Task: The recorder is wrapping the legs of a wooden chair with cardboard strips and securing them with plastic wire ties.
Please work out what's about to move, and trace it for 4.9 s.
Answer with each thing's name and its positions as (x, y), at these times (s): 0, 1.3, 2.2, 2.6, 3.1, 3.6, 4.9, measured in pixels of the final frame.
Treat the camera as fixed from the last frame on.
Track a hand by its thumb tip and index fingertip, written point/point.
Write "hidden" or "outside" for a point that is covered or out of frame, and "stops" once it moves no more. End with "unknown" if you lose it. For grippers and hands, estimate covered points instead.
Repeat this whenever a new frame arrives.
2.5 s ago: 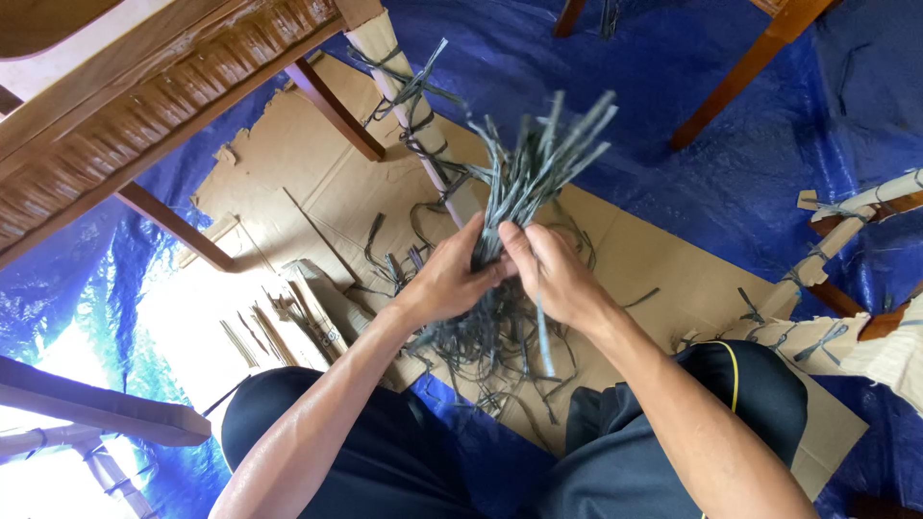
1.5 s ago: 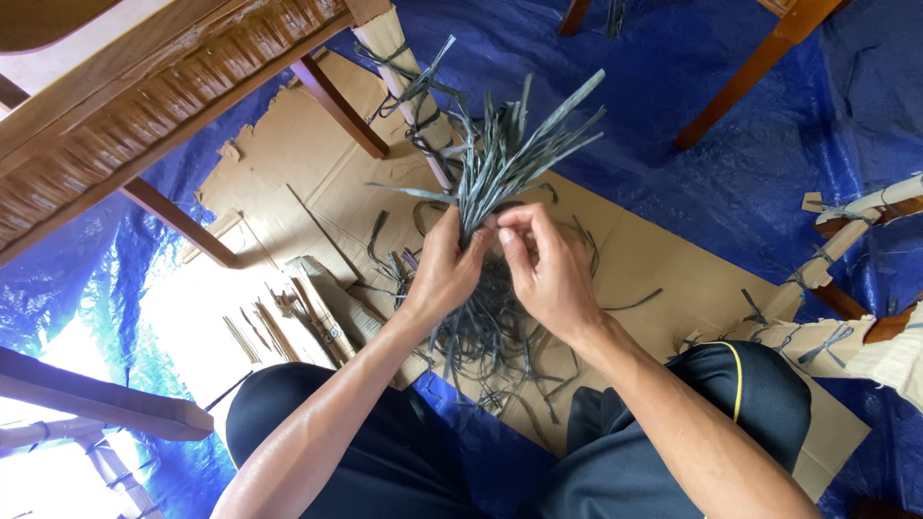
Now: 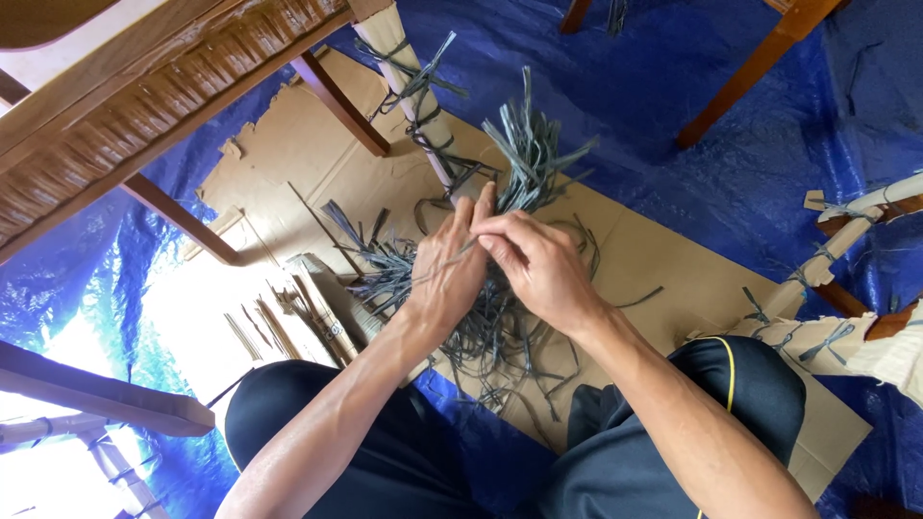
large bundle of gray plastic ties: (473, 231) (448, 209) (466, 222) (466, 227) (456, 216) (458, 219) (472, 224)
single gray plastic tie: (464, 248) (467, 215) (498, 217) (495, 223) (487, 224) (492, 234) (494, 231)
left hand: (482, 236)/(484, 181) (458, 190)/(473, 187) (482, 203)/(489, 220) (482, 204)/(474, 230) (477, 205)/(467, 203) (481, 210)/(472, 208) (480, 214)/(469, 204)
right hand: (483, 241)/(479, 231) (510, 228)/(509, 223) (506, 229)/(514, 226) (503, 234)/(510, 228) (496, 237)/(504, 230) (501, 237)/(501, 232) (512, 224)/(506, 234)

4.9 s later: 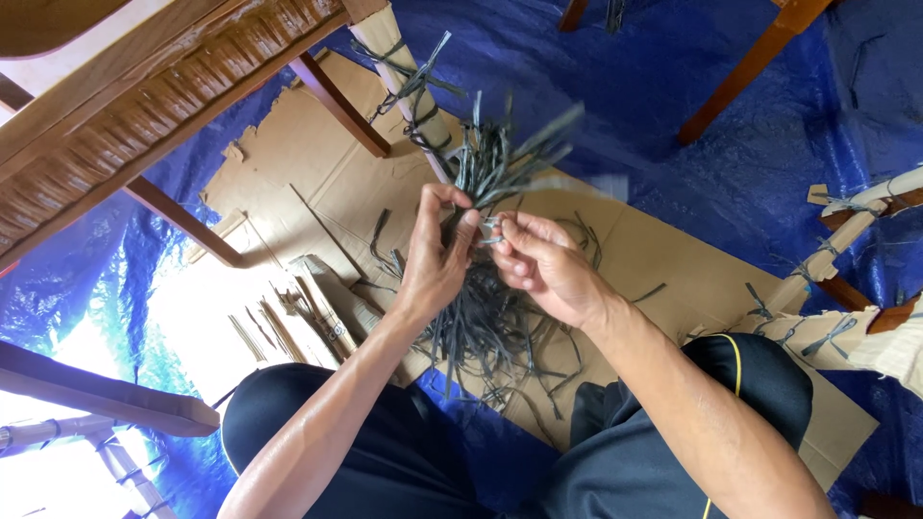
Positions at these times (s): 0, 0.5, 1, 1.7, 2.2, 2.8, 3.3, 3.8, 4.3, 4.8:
large bundle of gray plastic ties: (469, 223) (475, 224) (437, 203) (521, 228) (510, 243) (488, 226) (490, 230) (489, 227) (489, 229) (499, 214)
single gray plastic tie: (490, 231) (494, 224) (464, 220) (482, 217) (545, 216) (492, 224) (492, 231) (489, 227) (491, 227) (479, 210)
left hand: (476, 214)/(465, 204) (489, 224)/(480, 204) (423, 187)/(420, 188) (421, 189)/(424, 186) (487, 260)/(502, 221) (477, 230)/(483, 208) (476, 233)/(470, 230) (462, 225)/(464, 221) (476, 225)/(471, 220) (422, 207)/(424, 221)
right hand: (508, 223)/(502, 234) (510, 220)/(505, 231) (490, 247)/(479, 241) (528, 226)/(522, 231) (540, 216)/(529, 221) (536, 222)/(532, 212) (506, 222)/(502, 221) (505, 219)/(505, 219) (503, 223)/(506, 224) (521, 206)/(526, 212)

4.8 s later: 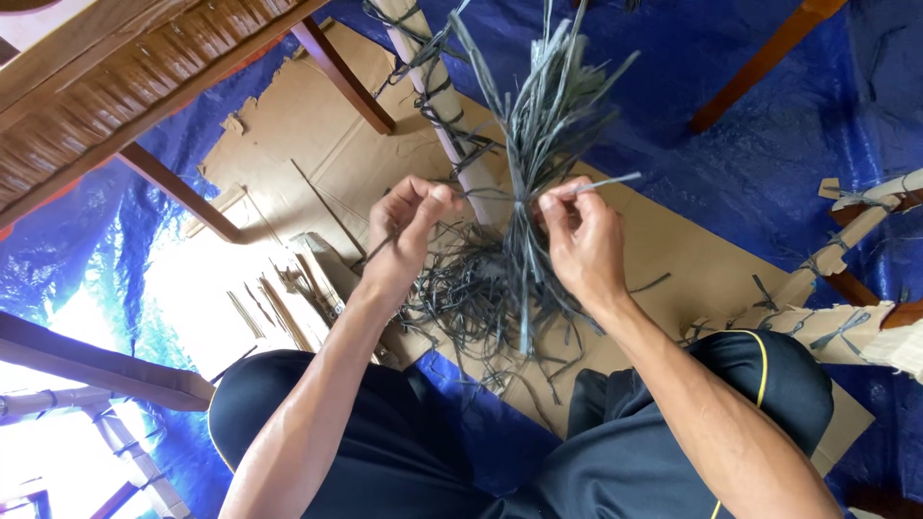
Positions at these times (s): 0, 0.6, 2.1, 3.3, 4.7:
large bundle of gray plastic ties: (522, 203) (504, 212) (500, 229) (504, 218) (503, 216)
single gray plastic tie: (502, 198) (490, 208) (503, 225) (508, 213) (504, 212)
left hand: (444, 190)/(444, 206) (425, 186)/(424, 198) (495, 240)/(497, 223) (512, 228)/(499, 217) (499, 224)/(483, 210)
right hand: (544, 196)/(548, 203) (525, 216)/(530, 214) (510, 227)/(502, 236) (517, 216)/(509, 208) (517, 226)/(512, 225)

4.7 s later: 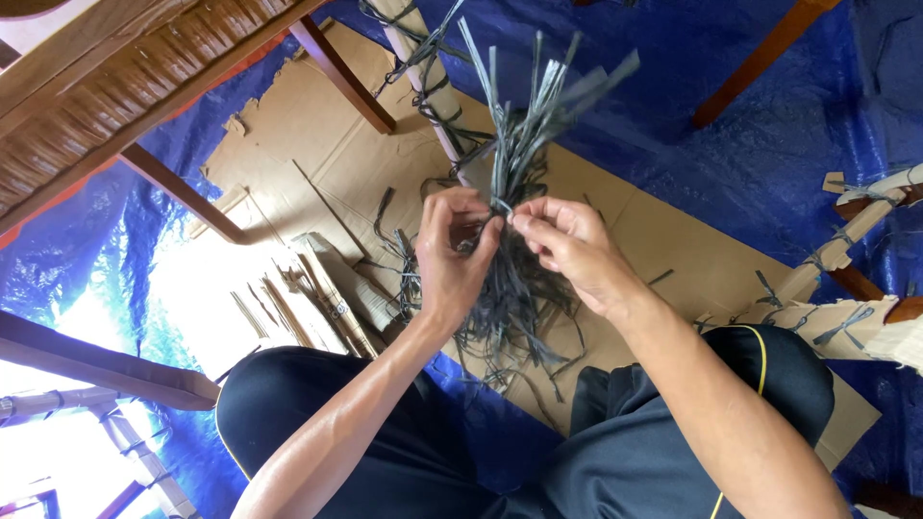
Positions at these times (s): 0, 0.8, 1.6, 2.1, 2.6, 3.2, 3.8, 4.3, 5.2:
large bundle of gray plastic ties: (503, 212) (506, 222) (538, 227) (701, 212) (693, 275) (648, 261) stops
loose pile of gray plastic ties: (493, 306) (493, 306) (493, 306) (493, 306) (509, 288) (502, 292) (478, 288) stops
small bunch of gray plastic ties: hidden hidden hidden hidden hidden hidden (446, 224) (462, 200) (480, 186)
left hand: (498, 221)/(482, 207) (508, 238)/(502, 223) (519, 241)/(510, 232) (539, 240)/(534, 237) (506, 295)/(498, 277) (451, 298)/(422, 276) (431, 232)/(440, 238) (447, 234)/(461, 235) (478, 179)/(502, 165)
right hand: (517, 222)/(511, 221) (509, 227)/(512, 226) (557, 203)/(551, 201) (635, 202)/(636, 204) (666, 287)/(697, 285) (532, 313)/(564, 279) (504, 250)/(503, 237) (481, 220)/(455, 201) (467, 208)/(455, 220)

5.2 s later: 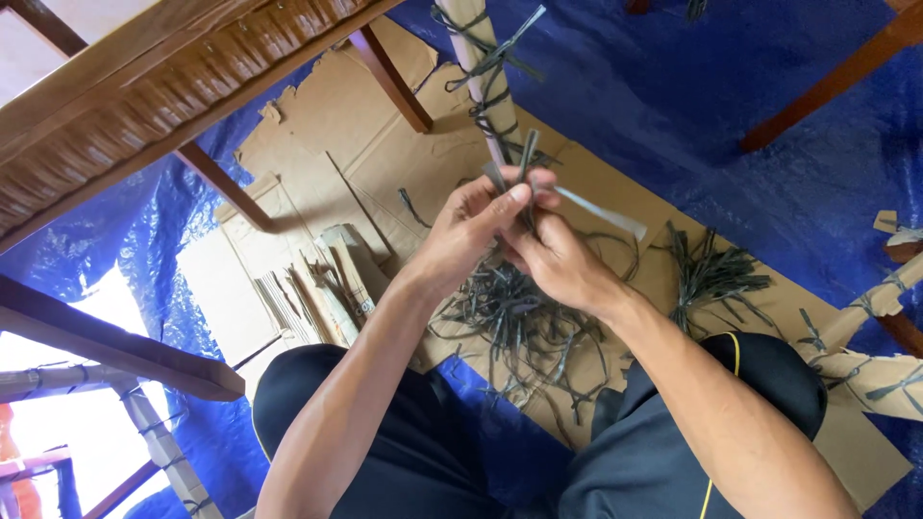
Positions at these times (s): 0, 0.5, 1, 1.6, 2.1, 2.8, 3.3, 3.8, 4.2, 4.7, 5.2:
small bunch of gray plastic ties: (522, 195) (527, 167) (581, 165) (502, 176) (503, 176) (587, 178) (649, 184) (679, 187) (639, 208) (593, 221) (598, 210)
single gray plastic tie: hidden hidden hidden hidden hidden hidden hidden (456, 237) (383, 188) (502, 185) (476, 189)
left hand: (524, 189)/(547, 176) (499, 177)/(516, 158) (467, 163)/(487, 158) (480, 161)/(509, 147) (480, 142)/(512, 103) (586, 253)/(563, 186) (497, 274)/(497, 266) (434, 239)/(425, 266) (368, 215)/(384, 218) (481, 201)/(489, 216) (506, 271)/(500, 274)
right hand: (506, 214)/(492, 225) (548, 173)/(521, 170) (584, 144)/(562, 162) (517, 156)/(478, 163) (495, 155)/(490, 169) (608, 116)/(586, 149) (688, 112)/(655, 148) (729, 127)/(700, 150) (631, 182)/(617, 203) (572, 204)/(581, 234) (579, 198)/(566, 215)

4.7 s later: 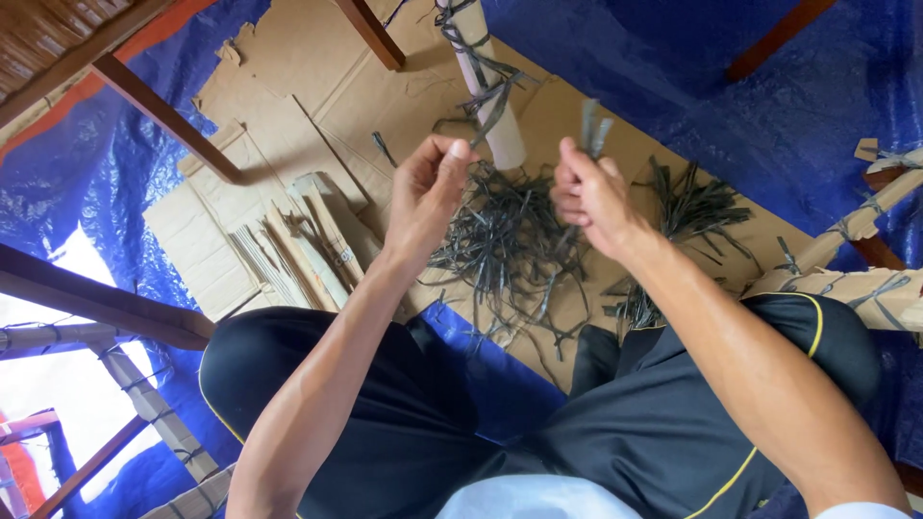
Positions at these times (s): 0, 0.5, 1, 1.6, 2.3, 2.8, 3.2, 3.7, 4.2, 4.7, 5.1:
small bunch of gray plastic ties: (588, 166) (594, 154) (583, 198) hidden hidden hidden hidden hidden hidden hidden hidden
single gray plastic tie: (486, 127) (457, 133) (431, 140) (508, 171) (505, 124) (499, 126) (500, 131) (473, 148) (490, 183) (502, 176) (483, 169)
left hand: (462, 147)/(473, 164) (493, 223)/(488, 228) (408, 139)/(404, 155) (486, 169)/(489, 172) (468, 158)/(474, 136) (470, 158)/(481, 92) (463, 147)/(474, 139) (443, 177)/(450, 182) (465, 199)/(466, 198) (512, 200)/(507, 201) (468, 163)/(486, 154)
right hand: (566, 147)/(575, 181) (574, 142)/(560, 161) (566, 180)/(558, 192) (577, 139)/(582, 118) (563, 134)/(559, 137) (526, 131)/(515, 123) (521, 127)/(519, 115) (544, 159)/(540, 153) (521, 178)/(509, 171) (518, 188)/(484, 166) (495, 192)/(483, 189)

